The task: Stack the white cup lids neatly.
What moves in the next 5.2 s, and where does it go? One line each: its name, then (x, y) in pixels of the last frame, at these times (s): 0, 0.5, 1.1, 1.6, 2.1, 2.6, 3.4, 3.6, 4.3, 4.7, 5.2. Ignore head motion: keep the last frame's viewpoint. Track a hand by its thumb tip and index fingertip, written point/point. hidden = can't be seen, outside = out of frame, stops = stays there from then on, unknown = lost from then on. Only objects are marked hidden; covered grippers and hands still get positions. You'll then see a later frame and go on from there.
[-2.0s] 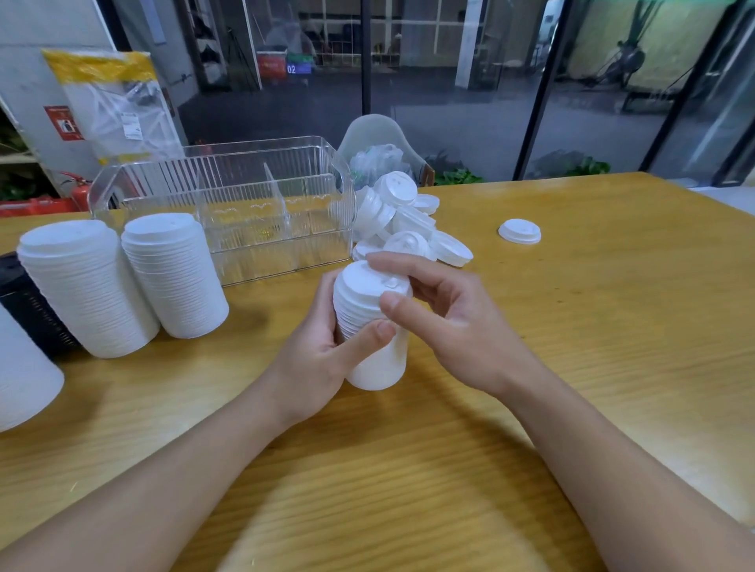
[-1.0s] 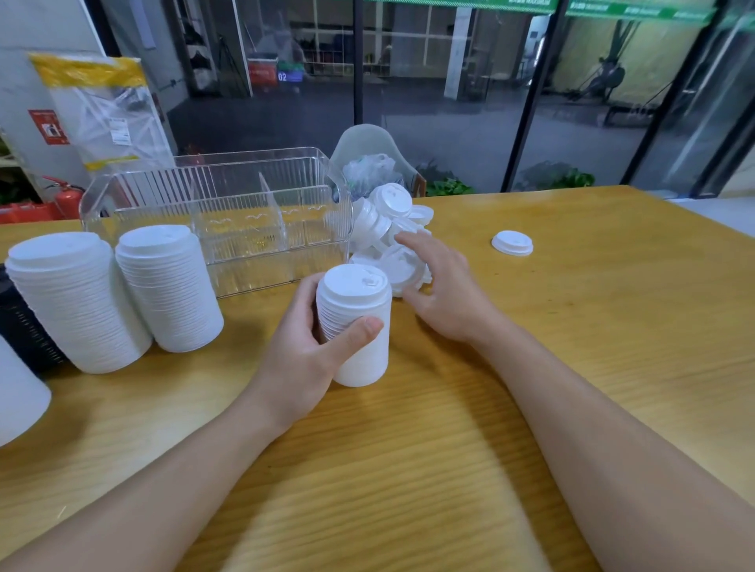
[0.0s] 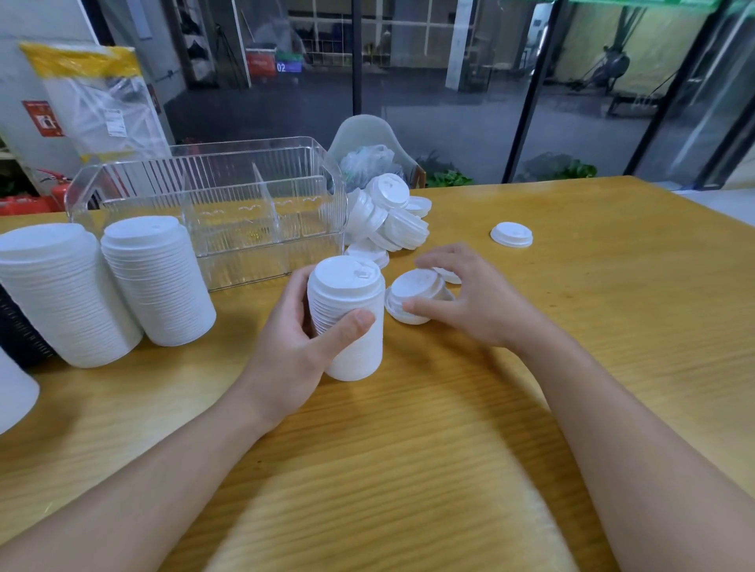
tall stack of white cup lids: (348, 320) (349, 319) (356, 322) (347, 317) (346, 317) (366, 334) (369, 335) (369, 334) (350, 321) stops
white cup lid: (416, 287) (418, 249) (355, 275) (345, 273) (344, 273) hidden hidden hidden hidden hidden hidden
white cup lid: hidden (435, 297) (435, 297) (435, 297) (433, 294) (380, 268) (370, 289) (370, 288) (348, 275) stops
white cup lid: (406, 310) (401, 304) (401, 304) (401, 304) (401, 304) (401, 304) (401, 304) (426, 302) (403, 296) (407, 300) (430, 299)
left hand: (367, 314)/(345, 270) (366, 303)/(344, 259) (367, 308)/(356, 270) (357, 305)/(344, 263) (358, 305)/(343, 262) (369, 324)/(369, 279) (374, 311)/(365, 261) (373, 307)/(373, 272) (346, 298)/(343, 263) stops
right hand: (405, 305)/(414, 262) (416, 252)/(422, 224) (348, 292)/(363, 256) (433, 289)/(433, 263) (428, 321)/(429, 273) (402, 287)/(383, 254) (425, 272)/(411, 243) (409, 322)/(412, 290) (406, 305)/(407, 306) (402, 304)/(414, 300) (422, 269)/(432, 273)

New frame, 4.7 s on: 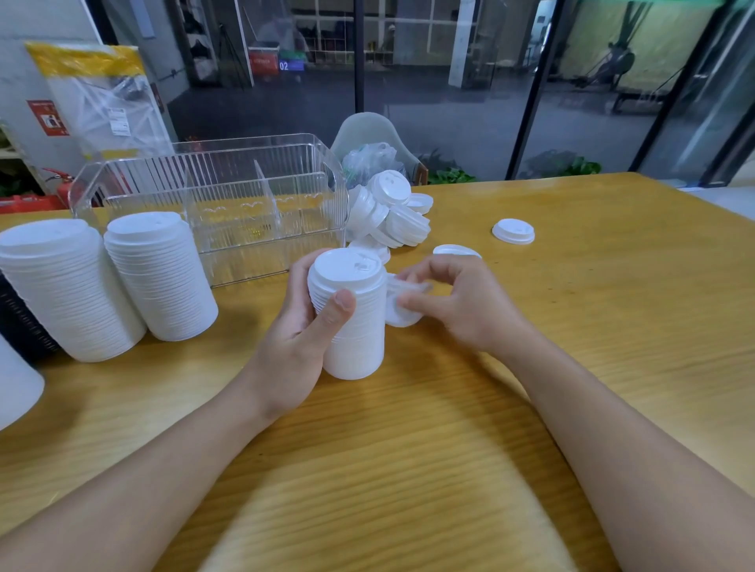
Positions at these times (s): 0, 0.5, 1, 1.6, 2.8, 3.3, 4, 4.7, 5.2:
white cup lid: (405, 292) (429, 292) (400, 232) (341, 266) (342, 262) (345, 261) hidden hidden hidden
white cup lid: (401, 315) (401, 315) (401, 315) (401, 315) (414, 291) (409, 298) (381, 247) (362, 260) (354, 263)
left hand: (345, 292)/(342, 257) (347, 292)/(342, 256) (358, 287)/(347, 255) (370, 301)/(362, 268) (352, 294)/(341, 254) (351, 293)/(342, 255) (364, 304)/(356, 262) (369, 304)/(363, 268) (364, 301)/(353, 257)
right hand: (402, 299)/(414, 295) (423, 264)/(432, 269) (416, 246)/(414, 233) (362, 280)/(361, 245) (423, 268)/(419, 258) (396, 308)/(415, 267) (384, 258)/(391, 235) (361, 272)/(375, 252) (415, 260)/(414, 246)

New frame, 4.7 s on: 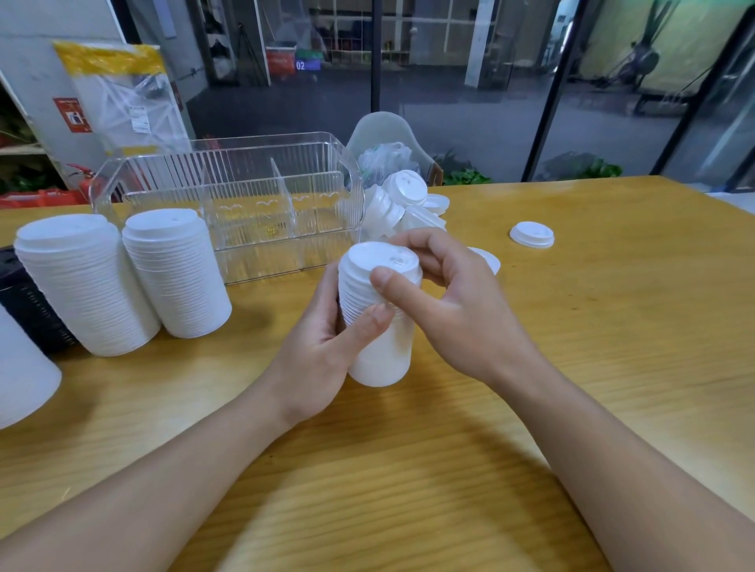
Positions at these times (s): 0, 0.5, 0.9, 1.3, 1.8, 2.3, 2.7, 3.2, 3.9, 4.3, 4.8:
tall stack of white cup lids: (380, 316) (371, 313) (371, 314) (371, 314) (371, 314) (371, 314) (376, 315) (375, 316) (364, 313) stops
white cup lid: (485, 261) (485, 261) (471, 265) (436, 287) (440, 272) (443, 285) (408, 231) (380, 256) (368, 262) stops
left hand: (385, 307)/(379, 270) (381, 304)/(369, 258) (381, 305)/(368, 256) (381, 305)/(369, 258) (382, 305)/(368, 259) (380, 306)/(368, 257) (387, 305)/(373, 262) (381, 305)/(372, 257) (378, 312)/(357, 258) (365, 284)/(355, 237) (364, 290)/(350, 237)
right hand: (379, 274)/(393, 254) (434, 263)/(432, 248) (470, 278)/(470, 279) (441, 295)/(436, 284) (441, 276)/(445, 242) (431, 293)/(449, 262) (427, 257)/(431, 216) (400, 287)/(400, 247) (434, 298)/(435, 275) (430, 289)/(425, 292) (421, 285)/(434, 273)

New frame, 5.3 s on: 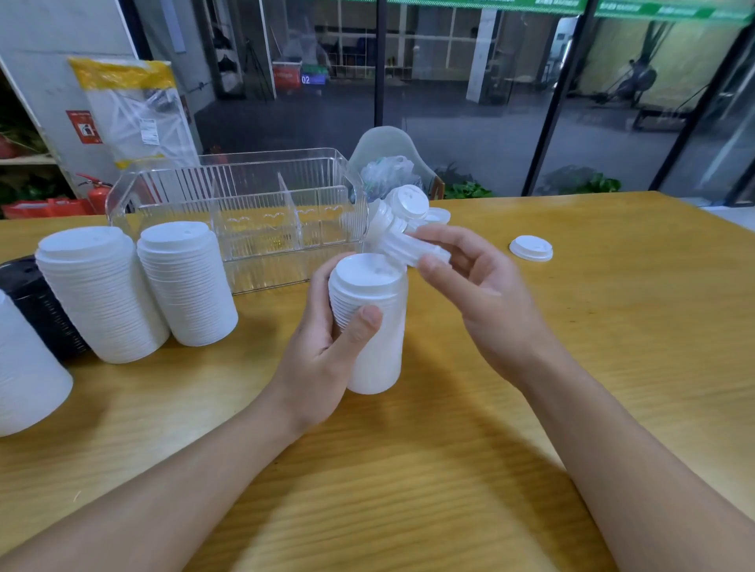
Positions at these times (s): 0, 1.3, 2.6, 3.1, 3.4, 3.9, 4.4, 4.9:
tall stack of white cup lids: (370, 324) (335, 303) (363, 311) (362, 313) (359, 314) (114, 351) (96, 366) (96, 366)
white cup lid: (415, 250) (320, 249) hidden hidden hidden hidden hidden hidden
white cup lid: hidden (385, 270) (361, 250) (361, 258) (355, 265) (66, 299) (43, 302) (43, 302)
left hand: (374, 304)/(359, 258) (340, 281)/(328, 258) (368, 296)/(350, 261) (369, 300)/(348, 259) (374, 359)/(342, 301) (95, 442)/(77, 466) (253, 409)/(258, 410) (434, 328)/(429, 313)
right hand: (426, 265)/(424, 241) (390, 294)/(389, 265) (374, 259)/(377, 237) (367, 271)/(372, 234) (342, 349)/(349, 311) (63, 404)/(120, 376) (244, 377)/(269, 346) (456, 318)/(467, 297)

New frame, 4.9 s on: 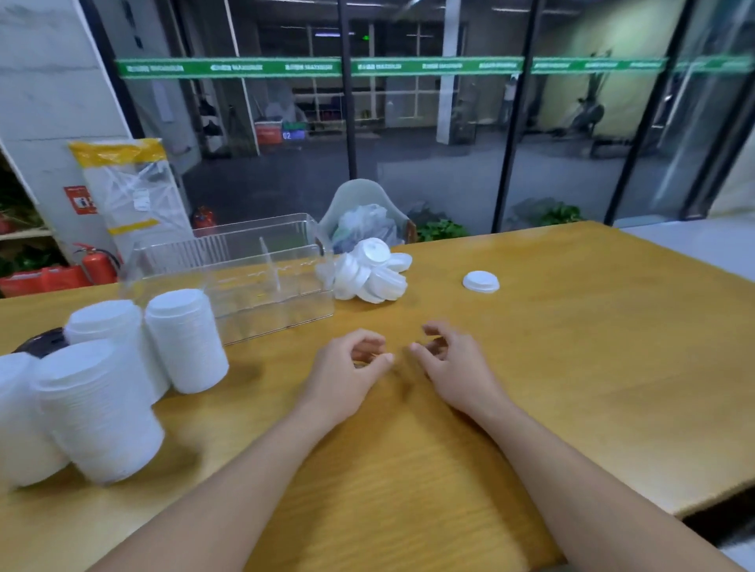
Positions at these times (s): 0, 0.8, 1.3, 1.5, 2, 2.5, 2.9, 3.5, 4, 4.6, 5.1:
white cup lid: (480, 282) (406, 329) (313, 468) stops
white cup lid: hidden hidden hidden hidden hidden (350, 304) (351, 340) (285, 384) (273, 356) (236, 377) (230, 402)
white cup lid: hidden hidden hidden hidden (356, 307) (361, 334) (360, 364) (280, 416) stops
white cup lid: hidden hidden (374, 253) (374, 253) (381, 305) (356, 434) stops
white cup lid: hidden hidden (371, 289) (371, 289) (406, 315) (450, 400) stops
small bunch of nested white lids: (388, 283) (388, 283) (388, 283) (388, 283) (404, 290) (403, 299) (424, 334) (398, 387) stops
bunch of nested white lids: hidden hidden hidden hidden (357, 271) (348, 277) (363, 303) (315, 343) (303, 344) stops
left hand: (391, 357)/(387, 345) (378, 329)/(376, 321) (361, 318)/(359, 311) (349, 312)/(349, 304) (352, 305)/(332, 281) (356, 301)/(339, 281) (357, 319)/(347, 298) (284, 359)/(282, 337) (254, 351)/(258, 344) (233, 388)/(228, 376) (236, 433)/(219, 378)
right hand: (410, 347)/(420, 329) (416, 325)/(408, 321) (407, 244)/(404, 247) (387, 220)/(381, 238) (353, 240)/(350, 262) (345, 258)/(350, 274) (363, 285)/(377, 306) (322, 311)/(339, 331) (314, 347)/(333, 329) (252, 416)/(246, 387) (267, 416)/(257, 396)

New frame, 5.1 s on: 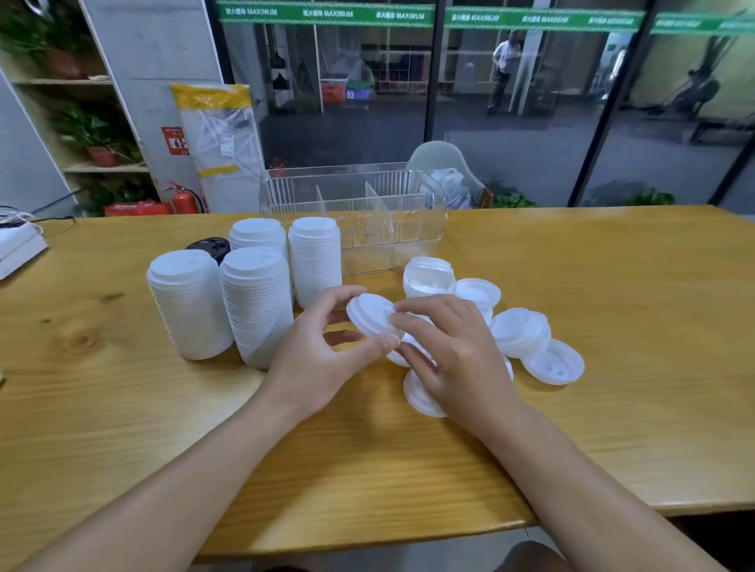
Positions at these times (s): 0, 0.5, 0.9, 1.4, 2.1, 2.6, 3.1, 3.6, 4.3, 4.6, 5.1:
white cup lid: (422, 395) (422, 395) (422, 395) (422, 395) (422, 395) (422, 395) (422, 395) (432, 387) (425, 358) (413, 353) (392, 367)
white cup lid: (375, 316) (360, 338) (362, 388) (369, 388) (369, 388) (369, 388) (371, 404) (372, 405) (380, 392) (388, 394) (386, 398)
white cup lid: (403, 351) (403, 351) (403, 351) (407, 318) (392, 314) (384, 326) (369, 366) (370, 379) (378, 371) (383, 375) (381, 387)
left hand: (391, 339)/(368, 293) (375, 362)/(359, 321) (374, 415)/(363, 365) (386, 331)/(393, 318) (366, 305)/(364, 287) (392, 351)/(383, 301) (373, 389)/(367, 348) (371, 406)/(370, 362) (384, 395)/(385, 350) (395, 411)/(395, 316) (394, 418)/(385, 306)
right hand: (405, 335)/(398, 315) (420, 343)/(420, 317) (410, 350)/(413, 345) (408, 336)/(419, 329) (405, 341)/(414, 285) (399, 348)/(409, 300) (429, 369)/(427, 353) (417, 404)/(426, 355) (424, 370)/(424, 341) (416, 367)/(415, 339) (392, 380)/(389, 350)

